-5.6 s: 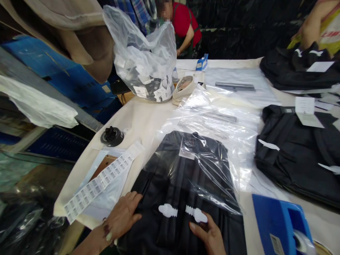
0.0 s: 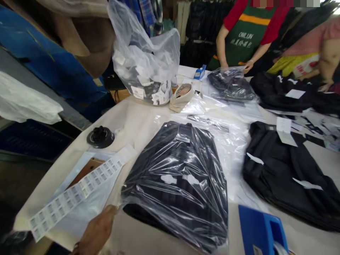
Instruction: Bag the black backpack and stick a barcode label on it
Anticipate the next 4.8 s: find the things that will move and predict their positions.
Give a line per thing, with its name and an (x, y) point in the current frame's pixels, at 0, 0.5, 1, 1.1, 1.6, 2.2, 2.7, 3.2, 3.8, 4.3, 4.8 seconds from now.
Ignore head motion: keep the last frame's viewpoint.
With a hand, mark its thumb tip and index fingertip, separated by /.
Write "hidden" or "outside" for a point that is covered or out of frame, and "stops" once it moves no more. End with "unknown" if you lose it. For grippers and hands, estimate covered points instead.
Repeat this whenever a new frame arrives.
black backpack: hidden (178, 186) (172, 197) (170, 200) (162, 210) (165, 203) stops
clear plastic bag: hidden (176, 191) (170, 204) (166, 211) (158, 224) (163, 210) (164, 208) (162, 214) (163, 212) (162, 218) (164, 211)

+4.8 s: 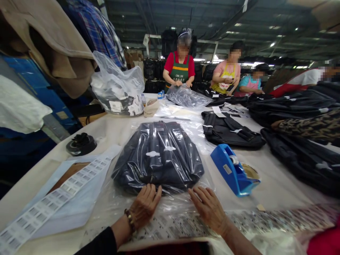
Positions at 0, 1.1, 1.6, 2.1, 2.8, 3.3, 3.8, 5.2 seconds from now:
left hand: (153, 200)/(161, 188) (155, 212)/(158, 200) (150, 197)/(157, 196) (156, 184)/(153, 193) (168, 182)/(185, 185) (165, 184)/(184, 184) (167, 185)/(184, 185) (174, 190)/(183, 185)
right hand: (197, 201)/(188, 191) (201, 201)/(194, 198) (210, 199)/(205, 200) (209, 179)/(210, 189) (204, 177)/(205, 183) (231, 182)/(227, 182) (244, 167)/(245, 176) (193, 181)/(194, 177)

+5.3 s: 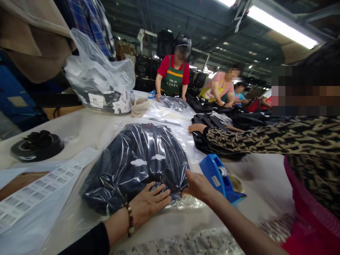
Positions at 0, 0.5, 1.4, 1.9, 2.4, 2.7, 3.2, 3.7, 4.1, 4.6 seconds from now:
black backpack: (138, 165) (139, 164) (141, 168) (145, 168) (147, 167) (147, 167) (145, 168) stops
clear plastic bag: (138, 170) (141, 169) (144, 173) (144, 173) (147, 173) (147, 172) (145, 174) stops
left hand: (161, 208)/(171, 200) (163, 206)/(170, 201) (82, 232)/(102, 213) (94, 201)/(94, 209) (71, 227)/(77, 231) (59, 222)/(79, 216) (80, 220)/(85, 229) (88, 209)/(85, 216) (95, 201)/(86, 209) (81, 223)/(86, 227)
right hand: (182, 194)/(184, 178) (176, 207)/(168, 195) (170, 211)/(165, 196) (171, 209)/(166, 197) (170, 211)/(166, 196) stops

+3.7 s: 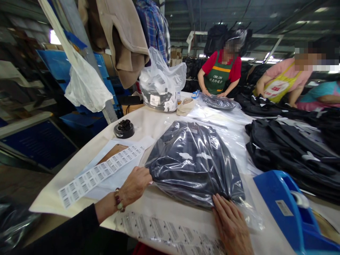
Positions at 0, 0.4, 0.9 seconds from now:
left hand: (151, 179)/(149, 184) (155, 175)/(150, 179) (149, 187)/(150, 192)

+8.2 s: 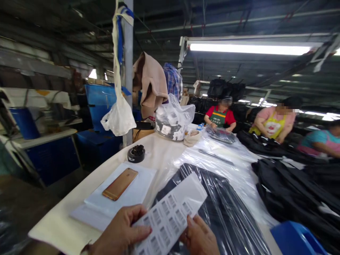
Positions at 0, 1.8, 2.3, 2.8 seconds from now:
sheet of barcode labels: (167, 218) (139, 195) (145, 182) (145, 182)
left hand: (154, 231)/(151, 228) (164, 181)/(163, 177) (184, 182)/(182, 184) (232, 233)/(226, 235)

